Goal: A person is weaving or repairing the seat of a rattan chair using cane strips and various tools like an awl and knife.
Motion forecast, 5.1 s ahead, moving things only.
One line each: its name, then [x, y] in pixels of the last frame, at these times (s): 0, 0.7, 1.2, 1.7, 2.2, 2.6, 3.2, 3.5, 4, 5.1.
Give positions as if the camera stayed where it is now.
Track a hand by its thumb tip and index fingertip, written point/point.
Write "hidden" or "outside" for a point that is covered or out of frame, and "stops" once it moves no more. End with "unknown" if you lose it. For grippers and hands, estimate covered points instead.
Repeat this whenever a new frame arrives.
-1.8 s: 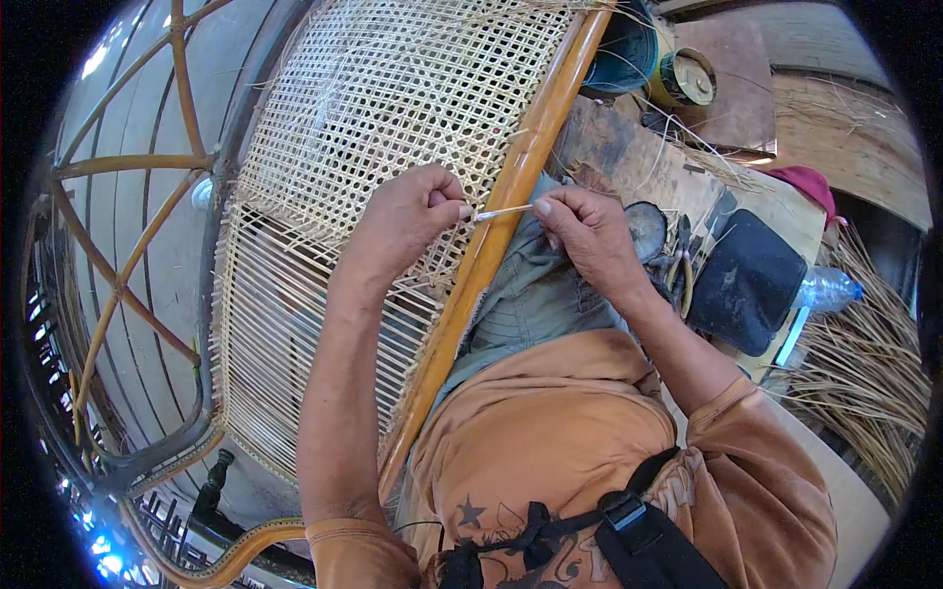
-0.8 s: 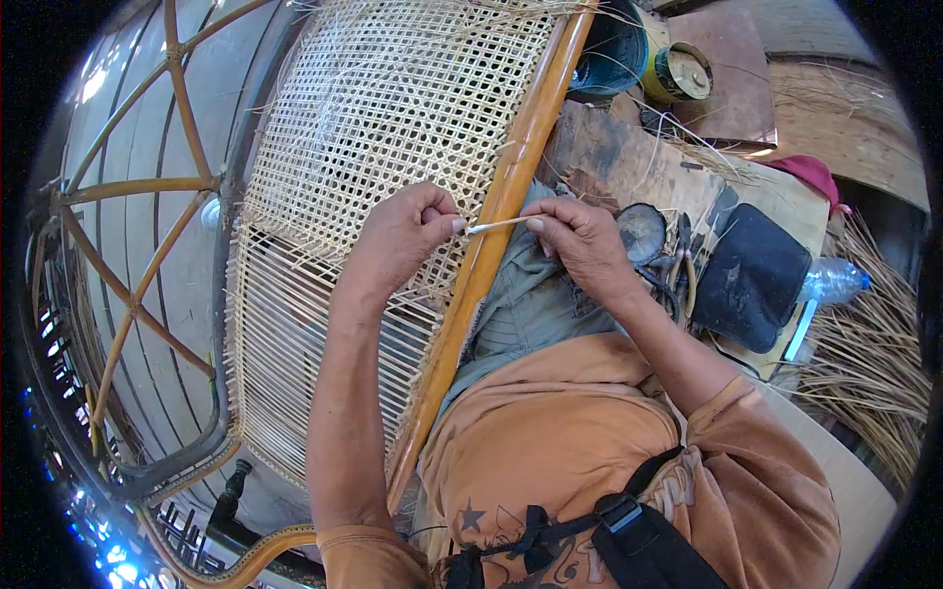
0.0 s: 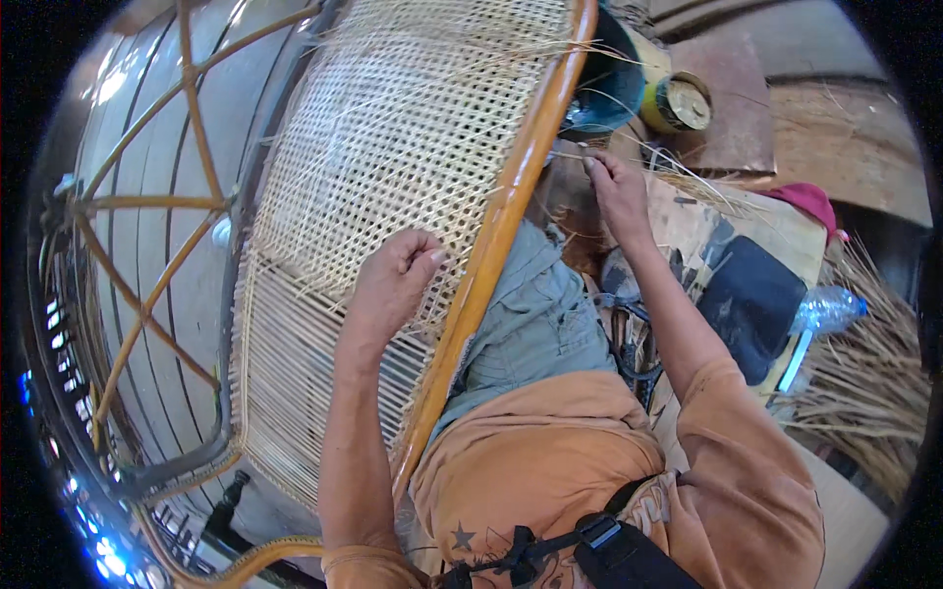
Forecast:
left hand: [438, 256]/[435, 254] [465, 386]/[456, 379] [469, 382]/[457, 371] [469, 384]/[458, 370] [469, 383]/[458, 372] [469, 382]/[459, 371] [466, 381]/[458, 371] [470, 384]/[464, 375] [456, 253]/[430, 254] [447, 248]/[429, 252]
right hand: [591, 164]/[591, 159] [466, 250]/[460, 245] [471, 249]/[465, 244] [471, 246]/[467, 239] [471, 240]/[469, 232] [472, 250]/[475, 238] [468, 240]/[470, 231] [477, 211]/[479, 210] [650, 270]/[649, 267] [628, 322]/[630, 320]

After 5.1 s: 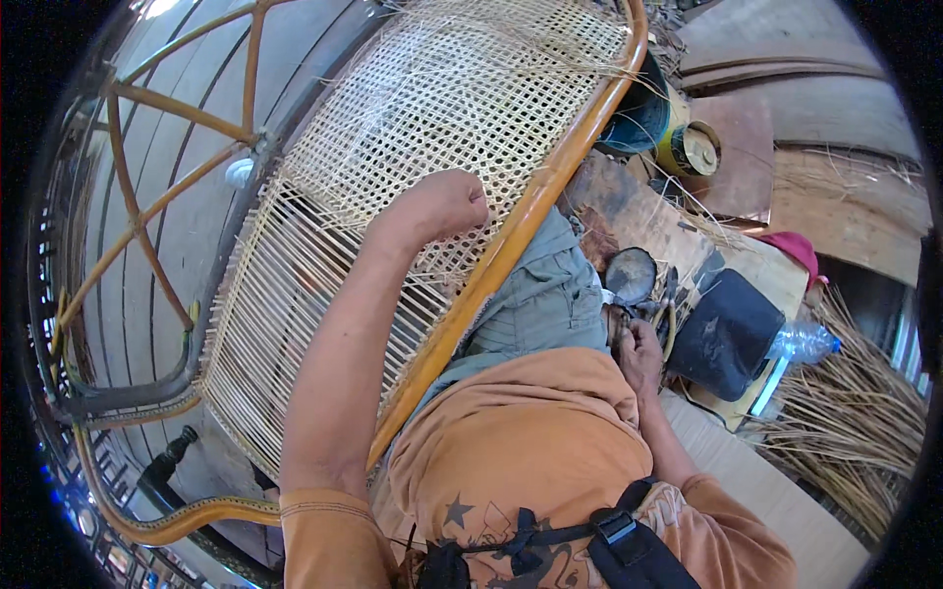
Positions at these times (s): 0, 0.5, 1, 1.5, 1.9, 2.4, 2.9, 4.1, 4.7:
thin metal awl: [631, 321] [671, 264] [530, 202] [498, 204] [502, 191] [498, 211] [497, 204] hidden hidden
left hand: [483, 219]/[465, 220] [491, 227]/[469, 219] [487, 225]/[473, 219] [493, 221]/[489, 215] [488, 230]/[483, 219] [491, 225]/[480, 220] [499, 221]/[493, 217] [493, 228]/[475, 220] [491, 230]/[490, 217]
right hand: [623, 330]/[625, 330] [684, 234]/[675, 233] [597, 111]/[566, 139] [503, 145]/[498, 171] [560, 98]/[531, 145] [535, 133]/[514, 170] [456, 213]/[468, 223] [574, 191]/[565, 171] [551, 140]/[543, 135]

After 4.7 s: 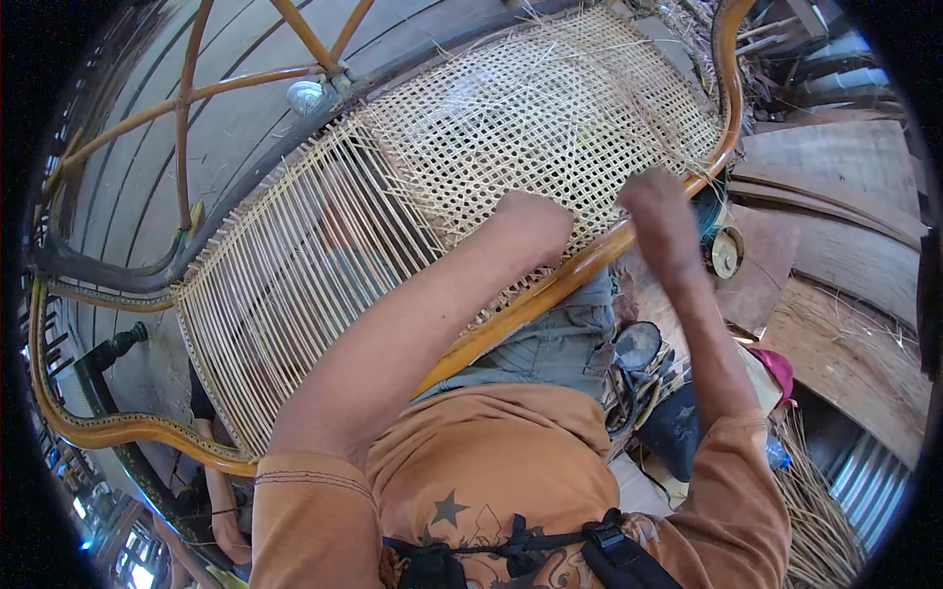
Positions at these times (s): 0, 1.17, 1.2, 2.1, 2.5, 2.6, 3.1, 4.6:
left hand: [542, 260]/[543, 246] [511, 298]/[491, 304] [505, 316]/[487, 320] [487, 383]/[481, 383] [525, 416]/[514, 407] [524, 416]/[514, 406] [567, 421]/[561, 405] [405, 241]/[409, 261]
right hand: [634, 206]/[631, 199] [566, 278]/[566, 270] [566, 280]/[564, 271] [623, 375]/[624, 373] [597, 402]/[601, 403] [596, 398]/[598, 398] [596, 397]/[596, 388] [486, 240]/[485, 235]

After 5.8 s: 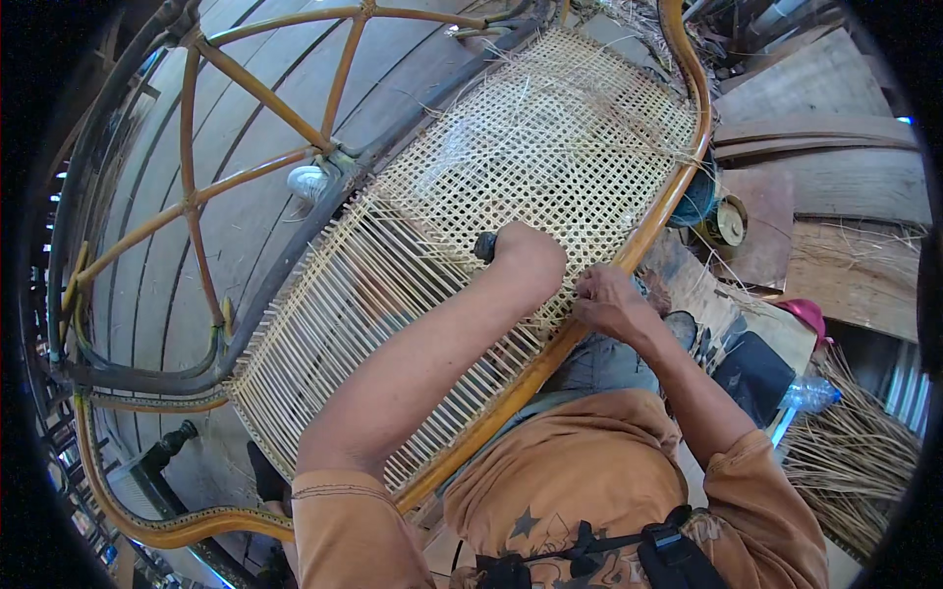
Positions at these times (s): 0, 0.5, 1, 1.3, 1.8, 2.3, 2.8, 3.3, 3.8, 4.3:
knife with black wrapped handle: [488, 247] [468, 262] [477, 249] [410, 258] [365, 270] [448, 255] [488, 239] [470, 246] [396, 250] [381, 260]
left hand: [536, 273]/[532, 273] [524, 285]/[522, 281] [531, 275]/[524, 270] [485, 271]/[470, 267] [476, 271]/[442, 269] [506, 276]/[502, 274] [527, 279]/[527, 275] [522, 281]/[517, 276] [465, 270]/[456, 263] [486, 265]/[458, 264]
right hand: [577, 304]/[588, 304] [574, 304]/[578, 304] [575, 285]/[579, 277] [566, 285]/[570, 274] [545, 264]/[546, 258] [554, 282]/[561, 284] [559, 293]/[567, 295] [558, 286]/[561, 284] [555, 281]/[558, 278] [517, 275]/[522, 275]

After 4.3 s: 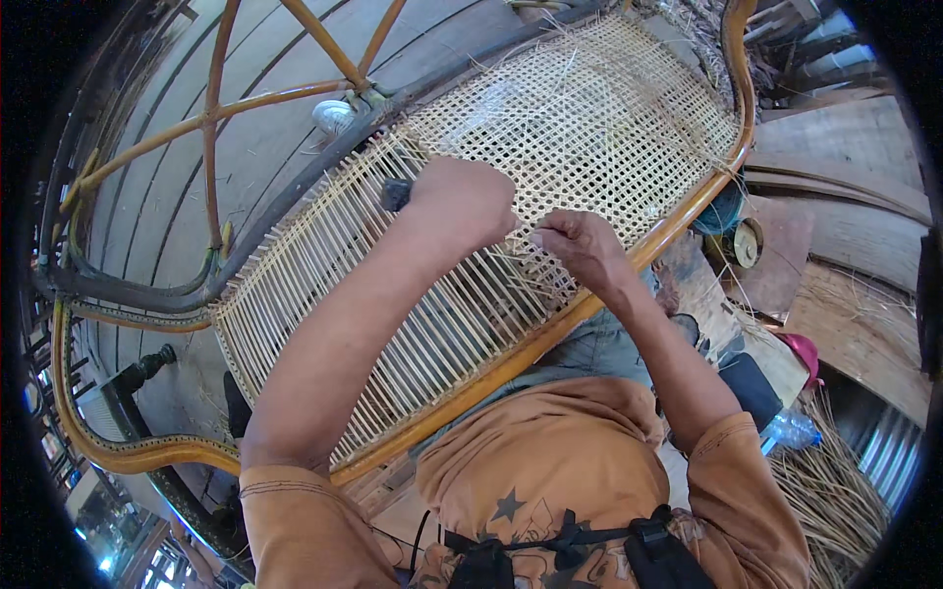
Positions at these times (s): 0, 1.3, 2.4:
knife with black wrapped handle: [398, 196] [482, 192] [397, 182]
left hand: [507, 221]/[477, 215] [529, 238]/[524, 233] [478, 230]/[475, 218]
right hand: [535, 239]/[540, 241] [561, 258]/[567, 254] [529, 238]/[530, 238]

